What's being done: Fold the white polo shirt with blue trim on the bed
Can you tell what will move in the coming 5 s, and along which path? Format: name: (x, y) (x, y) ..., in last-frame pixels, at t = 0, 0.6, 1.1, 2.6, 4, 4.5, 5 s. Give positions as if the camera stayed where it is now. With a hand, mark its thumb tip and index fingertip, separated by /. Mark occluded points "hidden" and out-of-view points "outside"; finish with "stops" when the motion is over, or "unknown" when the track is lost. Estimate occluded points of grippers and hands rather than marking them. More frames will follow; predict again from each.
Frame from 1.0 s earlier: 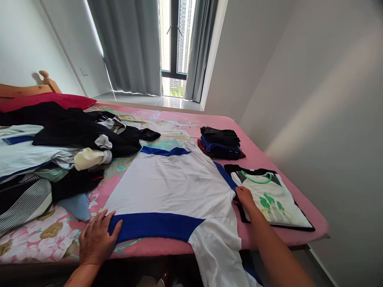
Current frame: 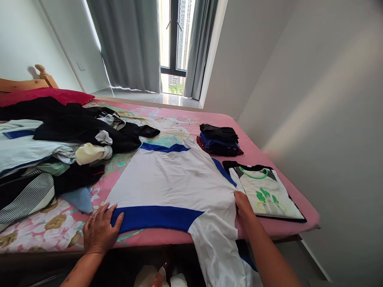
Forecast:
white polo shirt with blue trim: (174, 180) (173, 181) (171, 181) (169, 175) (168, 172) (168, 174) (173, 175)
left hand: (120, 213)/(115, 204) (118, 214)/(114, 206) (138, 193)/(135, 184) (142, 143)/(141, 143) (139, 149)/(139, 147) stops
right hand: (234, 190)/(231, 194) (232, 195)/(232, 194) (203, 179)/(205, 172) (202, 176)/(204, 168) (189, 122)/(187, 123) (193, 160)/(191, 158) (212, 158)/(210, 158)

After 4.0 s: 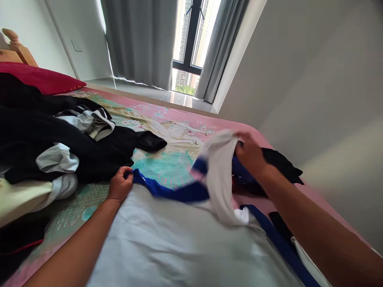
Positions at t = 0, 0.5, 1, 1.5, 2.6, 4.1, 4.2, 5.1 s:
white polo shirt with blue trim: (186, 255) (180, 242) (191, 244) (195, 253) (189, 250) outside outside outside
left hand: (133, 174)/(132, 171) (133, 170)/(132, 167) (134, 170)/(132, 167) (137, 166)/(136, 164) (138, 166)/(131, 165) unknown
right hand: (238, 146)/(227, 145) (228, 213)/(223, 205) (261, 212)/(254, 207) (260, 209)/(257, 210) (263, 203)/(265, 207) outside outside unknown

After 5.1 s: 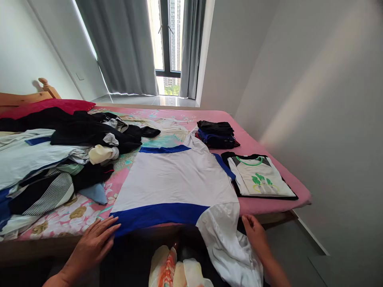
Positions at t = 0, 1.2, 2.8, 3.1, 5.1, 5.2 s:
left hand: (113, 237)/(121, 225) (165, 194)/(164, 184) (160, 187)/(156, 179) (185, 175)/(182, 166) (176, 166)/(178, 163) (186, 167)/(188, 165)
right hand: (243, 217)/(242, 218) (219, 162)/(216, 160) (211, 166)/(211, 162) (207, 169)/(210, 162) (209, 160)/(207, 157) (212, 155)/(211, 152)

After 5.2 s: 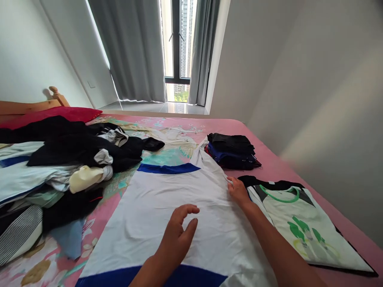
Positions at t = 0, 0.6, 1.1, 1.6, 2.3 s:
left hand: (194, 220)/(198, 214) (196, 217)/(199, 204) (185, 208)/(187, 197) (151, 192)/(148, 184) (160, 183)/(157, 174)
right hand: (229, 183)/(227, 178) (223, 167)/(226, 168) (216, 191)/(216, 184) (210, 200)/(211, 189) (211, 200)/(212, 189)

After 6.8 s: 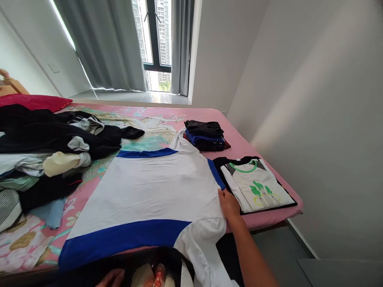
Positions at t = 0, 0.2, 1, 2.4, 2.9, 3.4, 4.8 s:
white polo shirt with blue trim: (156, 188) (157, 189) (153, 193) (145, 195) (150, 179) (151, 181) (152, 190)
right hand: (220, 189)/(221, 195) (222, 191)/(222, 194) (210, 232)/(222, 216) (247, 252)/(233, 223) (217, 188)/(218, 186) (213, 200)/(216, 200) (188, 197)/(191, 196)

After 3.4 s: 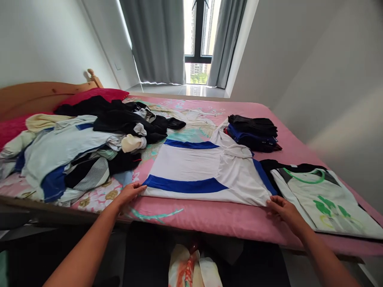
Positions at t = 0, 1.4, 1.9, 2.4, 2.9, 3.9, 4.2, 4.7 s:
white polo shirt with blue trim: (200, 168) (201, 176) (201, 176) (200, 174) (201, 176) (205, 175) stops
left hand: (150, 186)/(144, 190) (147, 188)/(144, 189) (147, 187)/(149, 185) (152, 190)/(157, 186) (180, 210)/(180, 193) (235, 212)/(243, 210) (237, 215)/(247, 208) (224, 197)/(225, 190)
right hand: (265, 201)/(267, 201) (241, 191)/(241, 191) (222, 171)/(227, 169) (219, 181)/(217, 177) (201, 218)/(201, 199) (281, 220)/(283, 226) (268, 221)/(263, 209) (243, 215)/(235, 206)

